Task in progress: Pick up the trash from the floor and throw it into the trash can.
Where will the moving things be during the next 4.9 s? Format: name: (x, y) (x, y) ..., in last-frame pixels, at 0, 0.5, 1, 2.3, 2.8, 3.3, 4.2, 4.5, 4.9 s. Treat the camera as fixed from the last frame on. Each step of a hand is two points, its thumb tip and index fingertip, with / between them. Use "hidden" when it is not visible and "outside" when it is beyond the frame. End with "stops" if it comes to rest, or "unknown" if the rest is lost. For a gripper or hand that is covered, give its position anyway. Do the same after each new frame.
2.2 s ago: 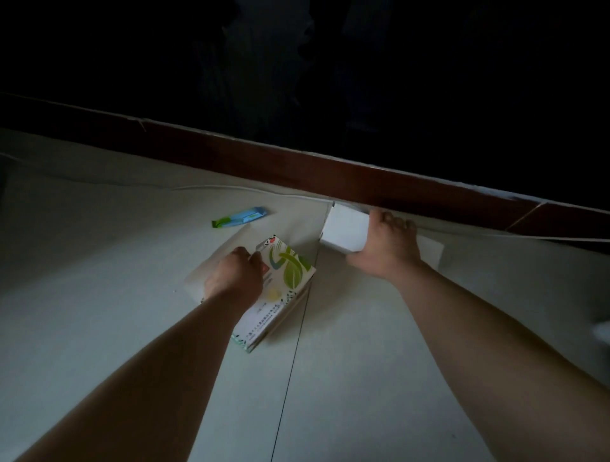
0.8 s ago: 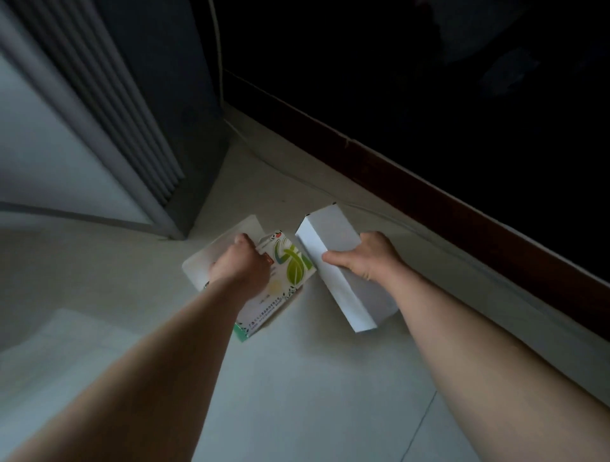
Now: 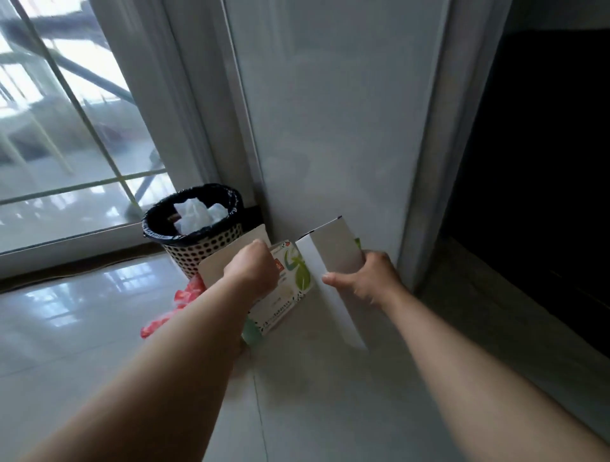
leaf-printed cardboard box: (269, 286) (177, 203) (187, 196) (193, 204) stops
plain white box: (338, 278) (247, 195) (227, 189) (226, 211) (227, 198) stops
blue and green wrapper: (357, 244) hidden hidden hidden (254, 210) stops
crumpled red plastic bag: (176, 307) (176, 307) (176, 307) (176, 307) (179, 321) (197, 336) (148, 280) (141, 204) (187, 193)
left hand: (268, 260)/(264, 261) (136, 183)/(145, 178) (160, 199)/(168, 192) (162, 210)/(169, 213) (186, 289)/(181, 285) (197, 344)/(192, 311) (136, 280)/(137, 270) (127, 202)/(133, 193) (178, 199)/(189, 189)
right hand: (318, 277)/(342, 265) (181, 181)/(221, 162) (163, 186)/(203, 167) (206, 192)/(209, 189) (211, 277)/(217, 278) (208, 325)/(215, 316) (173, 267)/(165, 259) (152, 196)/(147, 184) (197, 202)/(199, 197)

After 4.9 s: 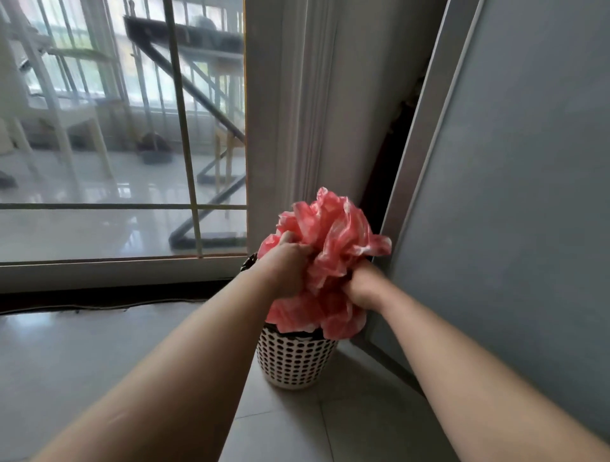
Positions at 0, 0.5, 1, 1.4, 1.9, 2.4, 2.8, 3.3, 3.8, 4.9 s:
crumpled red plastic bag: (322, 265) (322, 284) (313, 293) (310, 297) (313, 294) (311, 294) (246, 264) stops
perforated trash can with black liner: (295, 348) (295, 348) (295, 348) (295, 348) (295, 348) (295, 348) (297, 335) (250, 313) (250, 304) (250, 304)
left hand: (308, 270)/(318, 256) (323, 313)/(325, 282) (302, 289)/(303, 264) (316, 306)/(314, 306) (318, 319)/(318, 291) (309, 301)/(316, 296) (255, 301)/(252, 305) (229, 274)/(223, 282) (249, 323)/(243, 322) (287, 261)/(303, 268)
right hand: (332, 279)/(328, 270) (324, 300)/(328, 288) (323, 303)/(322, 297) (322, 303)/(324, 301) (341, 305)/(331, 297) (341, 294)/(337, 286) (347, 297)/(343, 300) (293, 288)/(295, 287) (324, 307)/(327, 301) (462, 247)/(431, 244)

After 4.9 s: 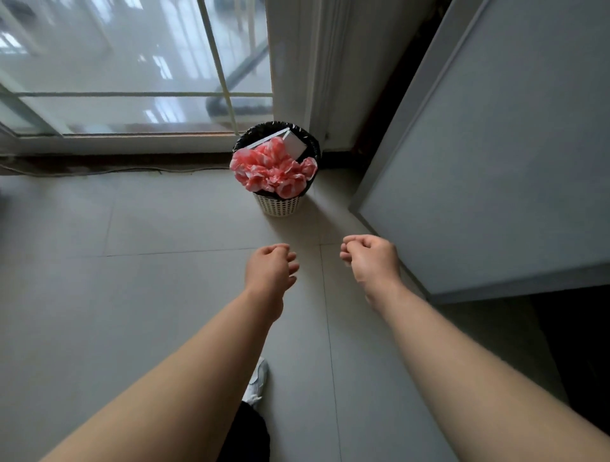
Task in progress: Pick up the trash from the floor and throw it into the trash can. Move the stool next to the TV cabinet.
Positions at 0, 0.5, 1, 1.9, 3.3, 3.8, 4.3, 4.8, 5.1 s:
left hand: (284, 251)/(291, 247) (179, 386)/(193, 368) outside unknown
right hand: (352, 245)/(341, 242) (267, 340)/(253, 343) outside unknown

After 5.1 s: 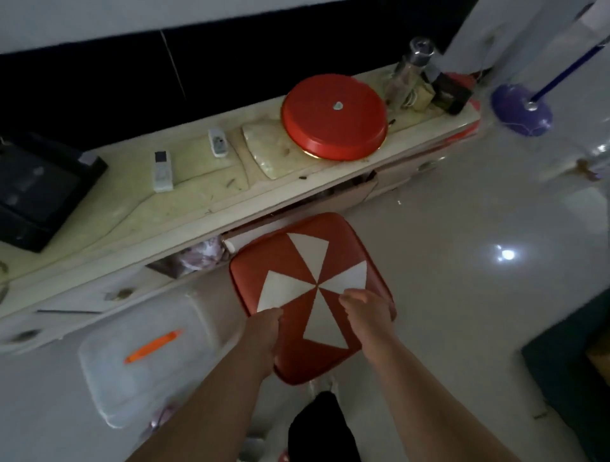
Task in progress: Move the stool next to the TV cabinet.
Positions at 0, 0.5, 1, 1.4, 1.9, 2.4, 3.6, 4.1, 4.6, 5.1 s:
red stool with white pinwheel pattern: (315, 288) (315, 288) (315, 289) (313, 290) (311, 288) (299, 304) hidden hidden hidden hidden
left hand: (284, 315)/(289, 315) (295, 294)/(261, 318) (295, 309)/(251, 332) (289, 307)/(249, 336) (289, 304)/(257, 323) (267, 324)/(219, 360) unknown
right hand: (343, 297)/(336, 293) (335, 289)/(349, 279) (341, 288)/(375, 270) (345, 279)/(377, 272) (343, 274)/(365, 277) (338, 290)/(361, 291) unknown

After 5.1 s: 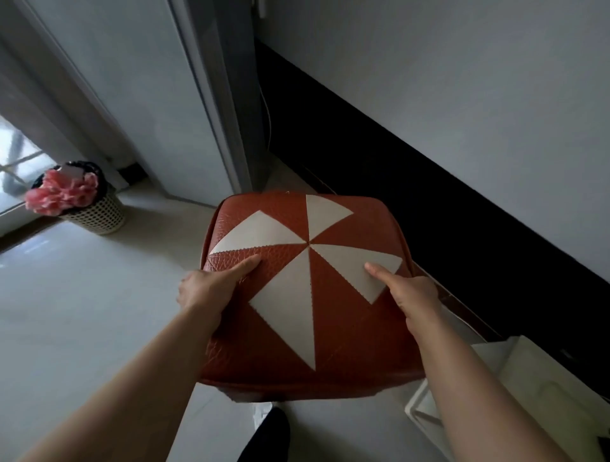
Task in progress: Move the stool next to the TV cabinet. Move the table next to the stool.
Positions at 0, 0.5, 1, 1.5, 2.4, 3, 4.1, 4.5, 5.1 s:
red stool with white pinwheel pattern: (309, 267) (322, 215) (329, 207) (326, 204) (324, 217) (313, 208) (313, 208) hidden hidden
left hand: (259, 253)/(220, 280) (291, 198)/(260, 219) (306, 192)/(281, 208) (304, 192)/(282, 204) (300, 215)/(272, 220) (295, 214)/(287, 220) outside unknown
right hand: (366, 260)/(386, 281) (356, 216)/(368, 230) (359, 205)/(377, 220) (355, 207)/(376, 221) (348, 216)/(370, 234) (324, 217)/(342, 224) outside outside unknown

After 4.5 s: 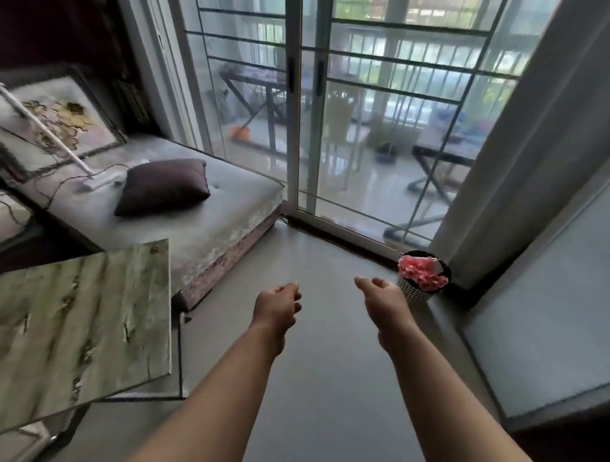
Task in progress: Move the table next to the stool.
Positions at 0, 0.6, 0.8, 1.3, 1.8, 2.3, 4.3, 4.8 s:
square wood-grain folding table: (81, 329) (81, 329) (81, 329) (81, 329) (66, 333) (71, 334) (155, 362) (175, 372)
left hand: (295, 283)/(301, 293) (131, 296)/(132, 304) (99, 302)/(102, 306) (64, 363)/(63, 364) (75, 381)/(76, 404) (81, 381)/(77, 408) (183, 428)/(177, 443) unknown
right hand: (354, 277)/(369, 277) (182, 273)/(192, 274) (152, 277)/(166, 274) (132, 327)/(143, 326) (152, 351)/(169, 356) (154, 348)/(169, 353) (246, 392)/(260, 401) (272, 397)/(282, 410)

